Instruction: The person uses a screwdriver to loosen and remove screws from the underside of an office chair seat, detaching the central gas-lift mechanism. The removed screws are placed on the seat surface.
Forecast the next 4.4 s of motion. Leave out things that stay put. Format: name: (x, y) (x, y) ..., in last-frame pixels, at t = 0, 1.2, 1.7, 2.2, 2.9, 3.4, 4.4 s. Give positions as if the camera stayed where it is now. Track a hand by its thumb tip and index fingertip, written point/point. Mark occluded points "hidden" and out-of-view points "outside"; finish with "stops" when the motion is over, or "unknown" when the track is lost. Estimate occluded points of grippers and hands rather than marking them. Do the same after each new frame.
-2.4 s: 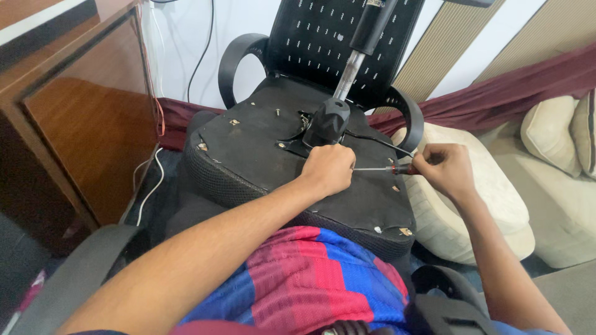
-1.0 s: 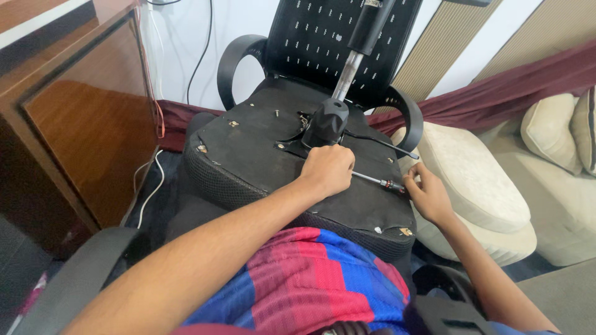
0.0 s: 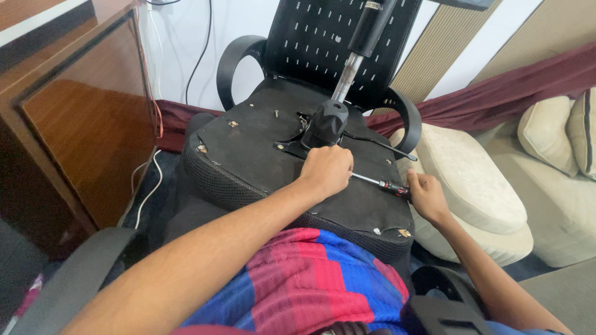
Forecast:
screwdriver with red and black handle: (393, 188) (400, 151) (408, 149) (389, 163) stops
right hand: (410, 170)/(411, 193) (431, 122)/(433, 125) (452, 133)/(451, 134) (424, 160)/(404, 160) stops

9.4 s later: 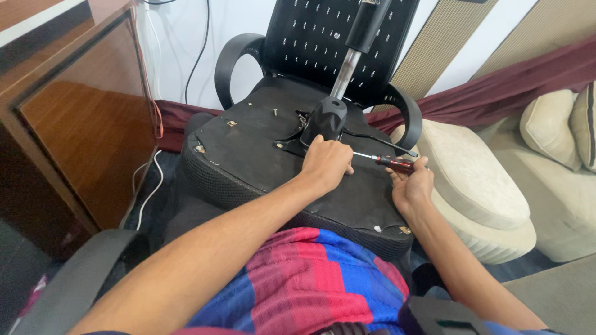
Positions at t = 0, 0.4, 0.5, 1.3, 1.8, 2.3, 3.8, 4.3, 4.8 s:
screwdriver with red and black handle: (387, 161) (389, 160) (389, 160) (398, 169) (396, 164) (396, 161) (400, 155) (381, 167) (403, 158)
right hand: (429, 156)/(407, 158) (423, 156)/(407, 157) (416, 157)/(407, 157) (418, 160)/(434, 163) (397, 156)/(430, 152) (395, 152)/(426, 149) (403, 140)/(456, 129) (366, 165)/(402, 147) (414, 148)/(459, 140)

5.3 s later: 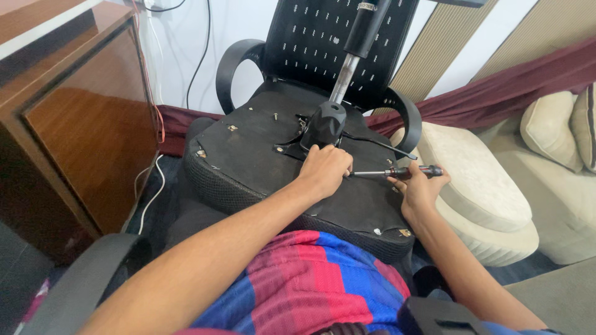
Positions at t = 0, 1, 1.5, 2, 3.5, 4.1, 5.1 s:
screwdriver with red and black handle: (397, 172) (400, 170) (400, 169) (401, 165) (306, 174) stops
left hand: (342, 173)/(344, 175) (349, 174)/(340, 174) (348, 175)/(339, 170) (356, 167)/(347, 161) (318, 171)/(294, 171) stops
right hand: (411, 164)/(434, 164) (417, 164)/(437, 167) (416, 165)/(437, 168) (420, 161)/(437, 167) (340, 167)/(357, 178) (342, 169)/(353, 171) (347, 173)/(346, 168)

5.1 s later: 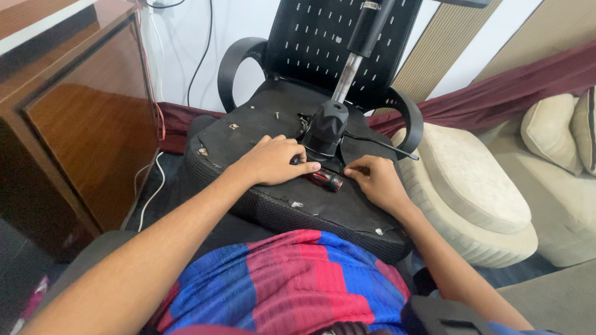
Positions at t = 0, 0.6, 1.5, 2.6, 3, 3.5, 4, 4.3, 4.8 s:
screwdriver with red and black handle: (307, 173) (306, 168) (316, 159) (308, 157) (317, 164) (312, 161) (306, 159) stops
left hand: (317, 171)/(298, 168) (320, 179)/(306, 168) (325, 165)/(329, 158) (307, 161)/(313, 153) (323, 175)/(329, 163) (319, 173)/(320, 161) (327, 170)/(303, 164) stops
right hand: (349, 173)/(348, 168) (346, 171)/(351, 166) (385, 143)/(359, 170) (385, 142)/(364, 162) (385, 142)/(363, 163) (351, 163)/(357, 172) (346, 169)/(354, 172) (347, 169)/(354, 169) (348, 164)/(354, 165)

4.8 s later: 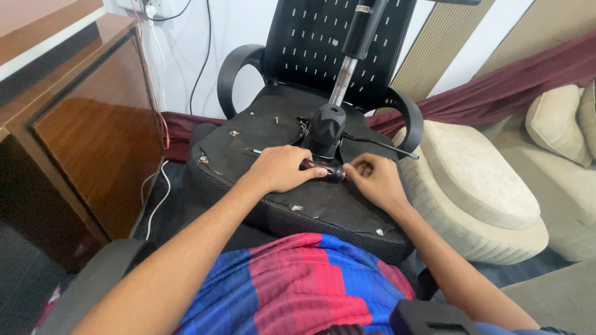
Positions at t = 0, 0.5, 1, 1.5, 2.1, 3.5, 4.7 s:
screwdriver with red and black handle: (305, 165) (307, 165) (310, 165) (314, 166) (316, 164) (311, 161) (336, 160)
left hand: (325, 174)/(302, 169) (326, 174)/(302, 172) (327, 175)/(306, 171) (332, 174)/(312, 169) (330, 174)/(319, 165) (330, 168)/(307, 168) (338, 171)/(341, 156)
right hand: (346, 167)/(353, 168) (574, 184)/(520, 176) (555, 277)/(551, 285) (509, 291)/(507, 294) (541, 139)/(529, 144) (349, 170)/(359, 176) (360, 156)/(354, 158)

